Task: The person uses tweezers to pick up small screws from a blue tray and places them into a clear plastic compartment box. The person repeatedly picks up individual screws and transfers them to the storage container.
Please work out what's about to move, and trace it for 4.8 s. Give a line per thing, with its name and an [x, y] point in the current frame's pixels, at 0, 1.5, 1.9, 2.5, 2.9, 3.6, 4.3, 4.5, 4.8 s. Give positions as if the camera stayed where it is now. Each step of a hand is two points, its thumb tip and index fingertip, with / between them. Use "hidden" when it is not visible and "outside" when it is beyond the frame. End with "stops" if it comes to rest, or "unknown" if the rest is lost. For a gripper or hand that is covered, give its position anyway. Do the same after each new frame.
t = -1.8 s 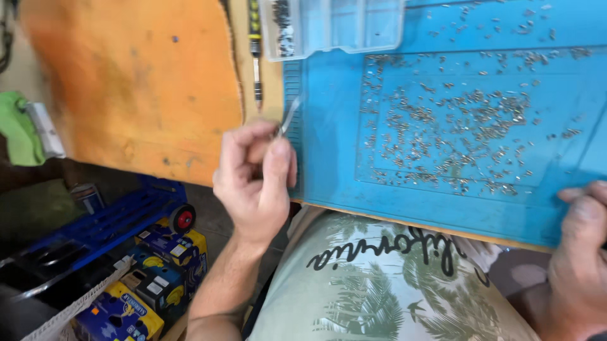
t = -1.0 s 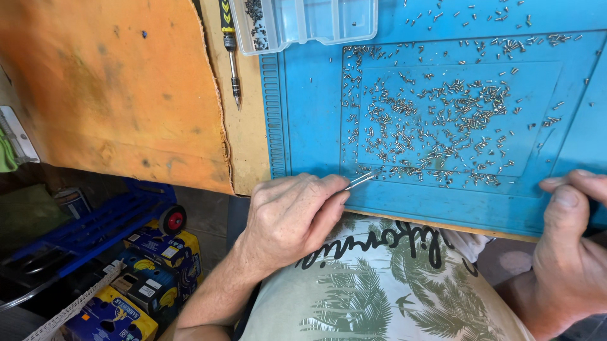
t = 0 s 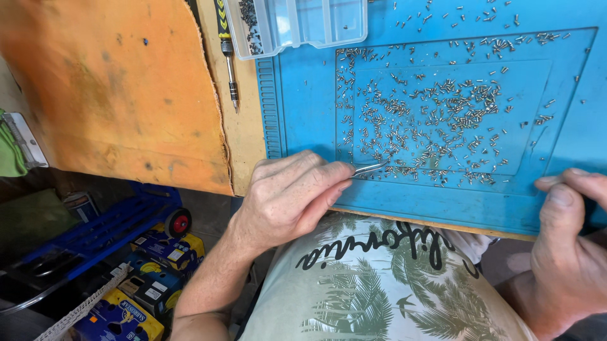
curved metal tweezers: [355, 172] [299, 12] [318, 132] [338, 155] [337, 148] outside [336, 182] [341, 179] [348, 174]
left hand: [346, 181]/[347, 168] [295, 22]/[298, 18] [319, 136]/[319, 113] [333, 158]/[334, 148] [334, 151]/[336, 142] [274, 0]/[286, 6] [327, 187]/[329, 177] [327, 183]/[333, 173] [332, 176]/[341, 168]
right hand: [567, 181]/[568, 181] [563, 181]/[567, 177] [565, 178]/[570, 173] [565, 178]/[565, 166] [569, 178]/[568, 170] [566, 172]/[572, 161] [561, 175]/[554, 164] [564, 173]/[560, 164] [561, 173]/[560, 163]

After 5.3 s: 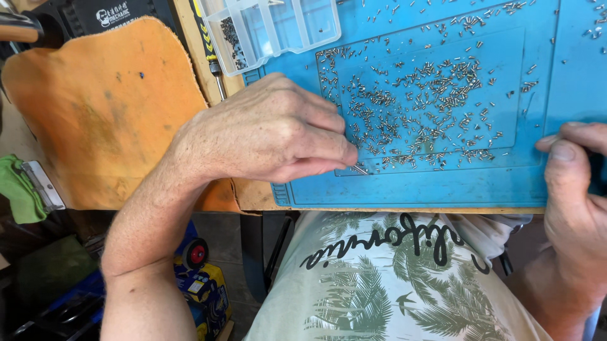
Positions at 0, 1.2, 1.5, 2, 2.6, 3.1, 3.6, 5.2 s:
curved metal tweezers: [358, 168] [335, 201] [336, 199] [258, 135] [231, 28] [338, 182] [341, 171] [219, 124]
left hand: [350, 164]/[348, 161] [334, 205]/[330, 199] [333, 203]/[329, 196] [253, 152]/[256, 135] [230, 46]/[218, 32] [342, 188]/[336, 177] [345, 171]/[340, 165] [230, 138]/[222, 130]
right hand: [568, 142]/[567, 133] [572, 149]/[559, 148] [573, 147]/[561, 149] [554, 147]/[557, 136] [538, 158]/[535, 143] [531, 148]/[531, 146] [531, 151]/[530, 149] [540, 158]/[538, 145]

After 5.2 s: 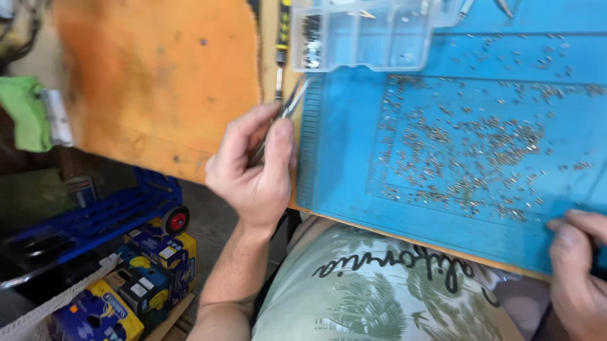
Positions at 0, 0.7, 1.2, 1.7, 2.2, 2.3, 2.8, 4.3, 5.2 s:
curved metal tweezers: [285, 110] [374, 182] [369, 181] [370, 178] [370, 177] [371, 177] [372, 178] [365, 184] [371, 183]
left hand: [291, 126]/[285, 117] [372, 187]/[369, 181] [368, 183]/[367, 179] [371, 182]/[368, 175] [367, 181]/[366, 176] [369, 181]/[367, 175] [370, 182]/[368, 177] [368, 187]/[364, 180] [370, 184]/[368, 182]
right hand: [568, 228]/[568, 216] [574, 233]/[574, 225] [572, 233]/[574, 226] [571, 233]/[572, 227] [569, 234]/[571, 227] [570, 233]/[572, 226] [570, 234]/[570, 227] [560, 229]/[561, 222] [563, 227]/[567, 221]

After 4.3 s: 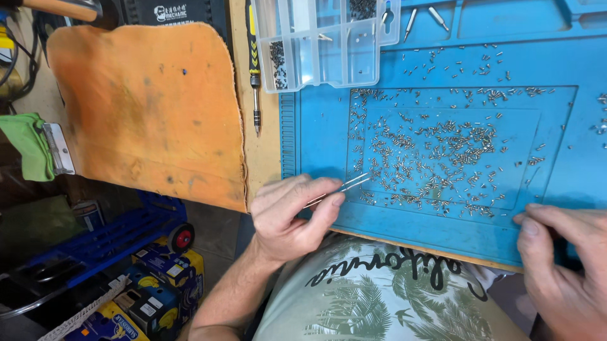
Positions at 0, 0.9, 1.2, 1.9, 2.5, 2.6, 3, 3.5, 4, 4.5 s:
curved metal tweezers: [337, 189] [344, 188] [320, 179] [361, 202] [366, 195] [365, 196] [369, 220] [255, 113] [370, 210] [365, 202]
left hand: [340, 193]/[336, 186] [343, 189]/[342, 188] [315, 179]/[310, 173] [358, 206]/[353, 199] [362, 199]/[360, 194] [362, 201]/[360, 195] [361, 224]/[359, 223] [256, 123]/[253, 118] [367, 213]/[363, 205] [362, 206]/[361, 201]
right hand: [532, 217]/[532, 211] [536, 216]/[538, 209] [540, 216]/[540, 205] [545, 207]/[544, 210] [543, 209]/[544, 210] [543, 210]/[544, 210] [546, 208]/[543, 210] [550, 209]/[554, 196] [556, 200]/[553, 206] [556, 204]/[554, 206]

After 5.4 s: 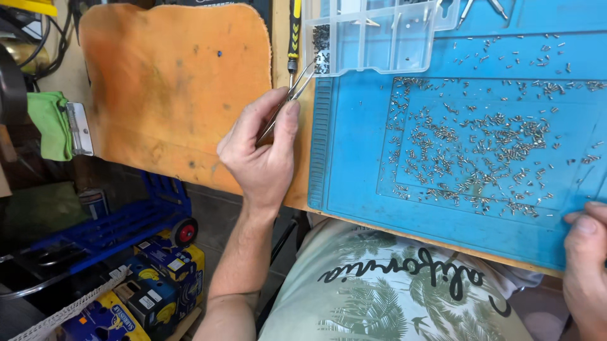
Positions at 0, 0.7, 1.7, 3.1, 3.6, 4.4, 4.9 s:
curved metal tweezers: [290, 97] [398, 207] [296, 109] [335, 200] [367, 35] [369, 201] [368, 197]
left hand: [293, 106]/[286, 99] [397, 208]/[395, 204] [299, 122]/[293, 113] [329, 207]/[332, 195] [371, 48]/[366, 27] [370, 202]/[367, 200] [367, 200]/[365, 196]

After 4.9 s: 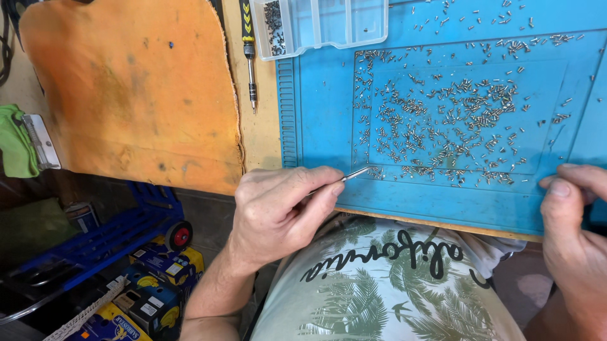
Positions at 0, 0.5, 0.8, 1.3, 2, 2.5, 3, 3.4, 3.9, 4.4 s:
curved metal tweezers: [340, 180] [356, 190] [355, 189] [313, 151] outside [353, 197] [349, 196] [339, 185] [332, 69] [363, 148]
left hand: [339, 183]/[337, 178] [353, 195]/[350, 186] [352, 194]/[350, 188] [299, 153]/[318, 147] [298, 26]/outside [347, 205]/[347, 192] [343, 203]/[344, 191] [333, 192]/[333, 179] [336, 79]/[332, 60] [359, 160]/[357, 142]

